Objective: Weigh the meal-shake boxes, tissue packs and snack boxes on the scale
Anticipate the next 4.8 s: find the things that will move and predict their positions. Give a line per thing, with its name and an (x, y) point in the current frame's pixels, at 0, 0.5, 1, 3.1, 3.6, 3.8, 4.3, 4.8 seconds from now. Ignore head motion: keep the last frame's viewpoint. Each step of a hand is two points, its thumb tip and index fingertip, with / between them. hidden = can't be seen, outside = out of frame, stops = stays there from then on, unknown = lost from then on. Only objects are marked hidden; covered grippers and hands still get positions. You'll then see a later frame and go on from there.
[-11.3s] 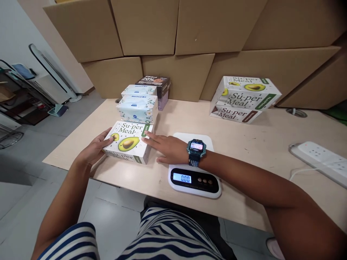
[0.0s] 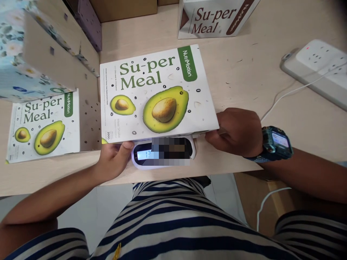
white avocado Su-per Meal box: (156, 94) (156, 93) (156, 92) hidden (14, 137) outside (17, 127) (2, 134)

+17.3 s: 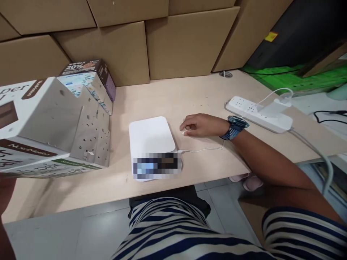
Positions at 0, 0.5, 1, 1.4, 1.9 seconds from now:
right hand: (184, 134)/(181, 132) (185, 133)/(185, 134) (183, 133)/(182, 134) (183, 133)/(180, 125) (186, 134)/(181, 125)

